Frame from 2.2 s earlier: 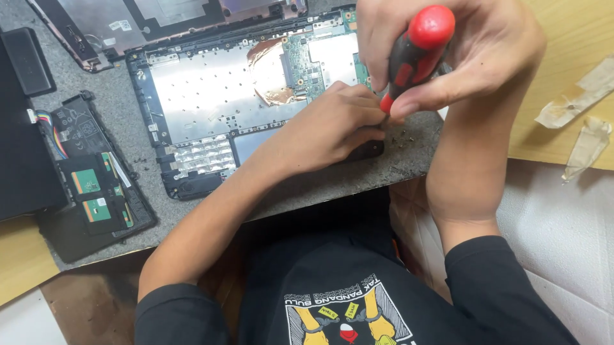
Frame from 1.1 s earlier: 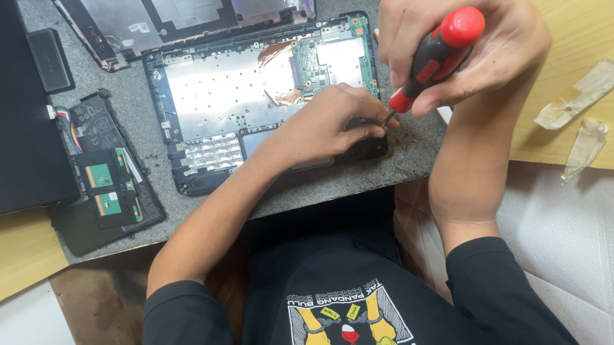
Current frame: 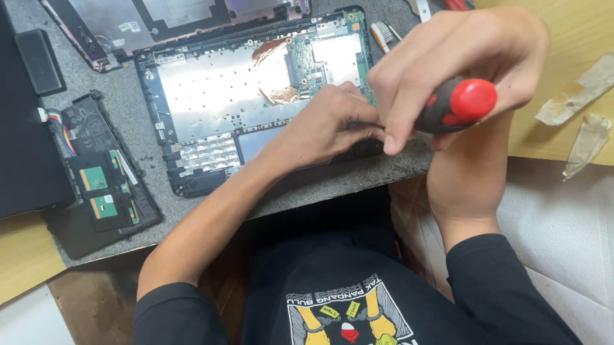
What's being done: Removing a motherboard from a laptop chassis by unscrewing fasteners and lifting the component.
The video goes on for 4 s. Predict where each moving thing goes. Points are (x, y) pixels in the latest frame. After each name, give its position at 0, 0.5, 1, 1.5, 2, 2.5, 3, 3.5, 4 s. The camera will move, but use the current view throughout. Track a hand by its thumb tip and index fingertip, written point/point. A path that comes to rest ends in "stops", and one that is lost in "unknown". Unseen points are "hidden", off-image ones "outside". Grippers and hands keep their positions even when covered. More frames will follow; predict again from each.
red and black screwdriver: (437, 109) (443, 99) (459, 128) (437, 73) (462, 106) (452, 118) (442, 117) (450, 107) (502, 54)
left hand: (391, 140)/(393, 136) (402, 142)/(376, 134) (383, 136)/(409, 135) (405, 138)/(379, 123) (403, 146)/(391, 133) (400, 150)/(394, 139) (398, 149)/(389, 140) (400, 143)/(388, 134) (373, 140)/(366, 133)
right hand: (438, 150)/(391, 146) (478, 133)/(417, 120) (507, 114)/(473, 135) (490, 114)/(446, 72) (481, 147)/(428, 139) (458, 159)/(414, 148) (440, 160)/(408, 156) (445, 157)/(416, 148) (510, 87)/(479, 80)

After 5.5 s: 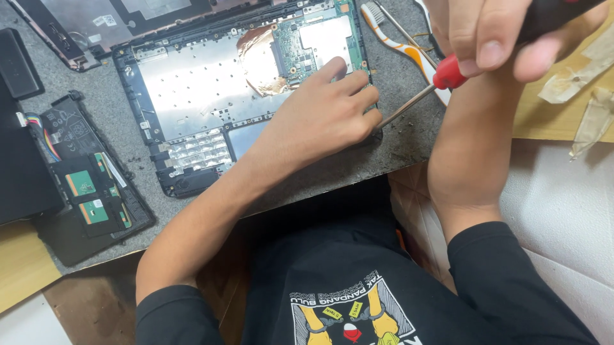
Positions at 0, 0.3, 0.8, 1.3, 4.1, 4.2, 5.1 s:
red and black screwdriver: (508, 34) (496, 31) (481, 37) (484, 28) hidden outside outside
green laptop motherboard: (320, 50) (320, 50) (320, 50) (320, 50) (317, 30) (317, 31) (330, 31)
left hand: (364, 101)/(354, 120) (372, 103)/(363, 123) (372, 135)/(367, 113) (372, 103)/(366, 113) (271, 17)/outside (272, 18)/outside (341, 64)/outside
right hand: (530, 66)/(494, 59) (518, 66)/(480, 59) (485, 84)/(457, 72) (484, 80)/(455, 67) unknown

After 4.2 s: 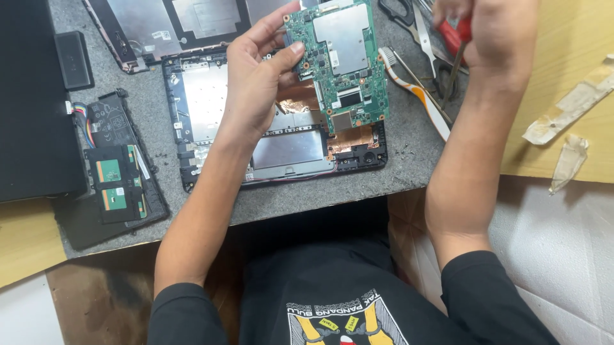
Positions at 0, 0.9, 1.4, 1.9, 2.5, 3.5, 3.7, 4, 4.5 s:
red and black screwdriver: (466, 27) (406, 8) (403, 5) (433, 55) (436, 57) (449, 24) (451, 19) (447, 24) outside
green laptop motherboard: (342, 61) (351, 63) (349, 63) (352, 55) (357, 58) (384, 4) outside outside outside
left hand: (305, 46)/(297, 3) (358, 91)/(291, 5) (356, 97)/(298, 5) (363, 84)/(308, 45) (357, 80)/(313, 54) (328, 78)/(352, 70) (353, 124)/(354, 100) (341, 101)/(344, 91) (341, 87)/(340, 80)
right hand: outside/(461, 4) (368, 25)/(394, 20) (365, 27)/(401, 25) (379, 20)/(410, 24) (382, 24)/(409, 25) unknown

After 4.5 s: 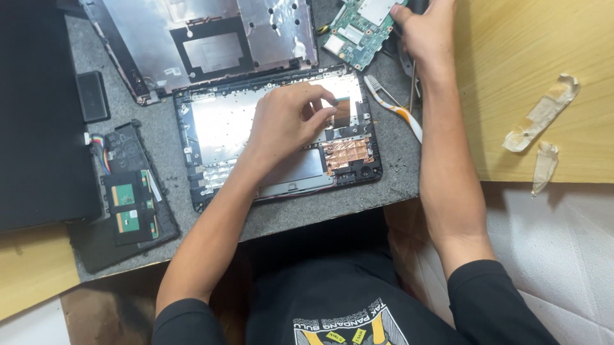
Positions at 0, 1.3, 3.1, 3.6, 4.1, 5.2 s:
red and black screwdriver: (415, 29) outside hidden (402, 14) outside outside
green laptop motherboard: (369, 21) outside stops
left hand: (335, 112)/(334, 107) (280, 125)/(280, 134) (283, 135)/(280, 139) (354, 159)/(346, 150) (341, 113)/(346, 101) (352, 65)/(364, 37)
right hand: (393, 5)/outside outside unknown

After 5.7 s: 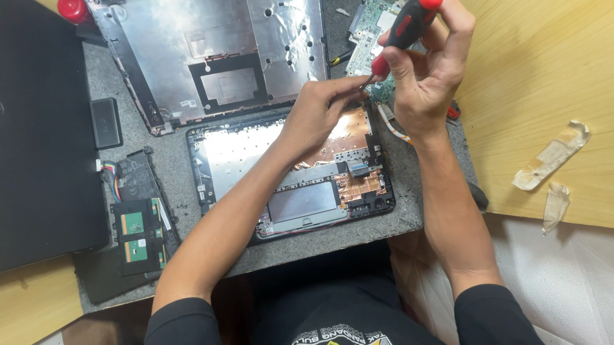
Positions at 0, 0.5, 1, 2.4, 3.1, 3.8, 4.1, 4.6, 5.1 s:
red and black screwdriver: (395, 43) (389, 44) (384, 38) (395, 52) (389, 50) (434, 28) (450, 27) (476, 25) (429, 49)
left hand: (353, 97)/(375, 74) (361, 86)/(377, 73) (363, 85)/(369, 75) (368, 98)/(371, 96) (368, 94)/(366, 94) (354, 108)/(356, 105) (348, 109)/(343, 103) (393, 100)/(392, 91) (330, 97)/(348, 95)
right hand: (389, 44)/(430, 6) (387, 48)/(398, 15) (382, 48)/(381, 35) (359, 77)/(366, 53) (368, 79)/(368, 46) (408, 38)/(423, 19) (432, 24)/(441, 32) (443, 27)/(466, 13) (395, 50)/(412, 43)

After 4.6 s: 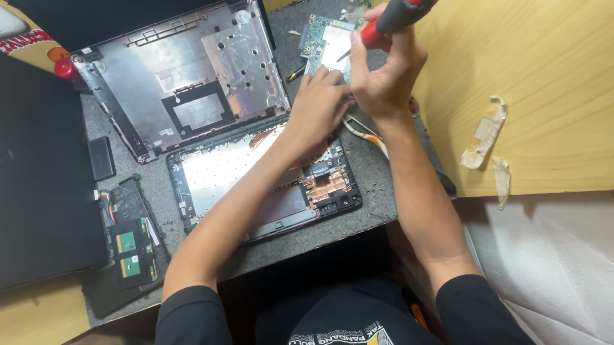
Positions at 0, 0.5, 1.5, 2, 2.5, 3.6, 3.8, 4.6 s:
red and black screwdriver: (382, 27) (345, 54) (312, 65) (311, 63) (310, 64) (318, 74) (309, 76) (315, 68)
left hand: (352, 103)/(351, 95) (282, 108)/(297, 104) (303, 99)/(313, 90) (304, 100)/(313, 92) (303, 102)/(312, 95) (318, 102)/(316, 102) (318, 103)/(312, 110) (324, 107)/(322, 101)
right hand: (357, 33)/(368, 19) (318, 59)/(329, 51) (295, 79)/(302, 64) (296, 79)/(303, 65) (293, 79)/(302, 67) (293, 80)/(317, 75) (294, 75)/(303, 80) (291, 93)/(294, 76)

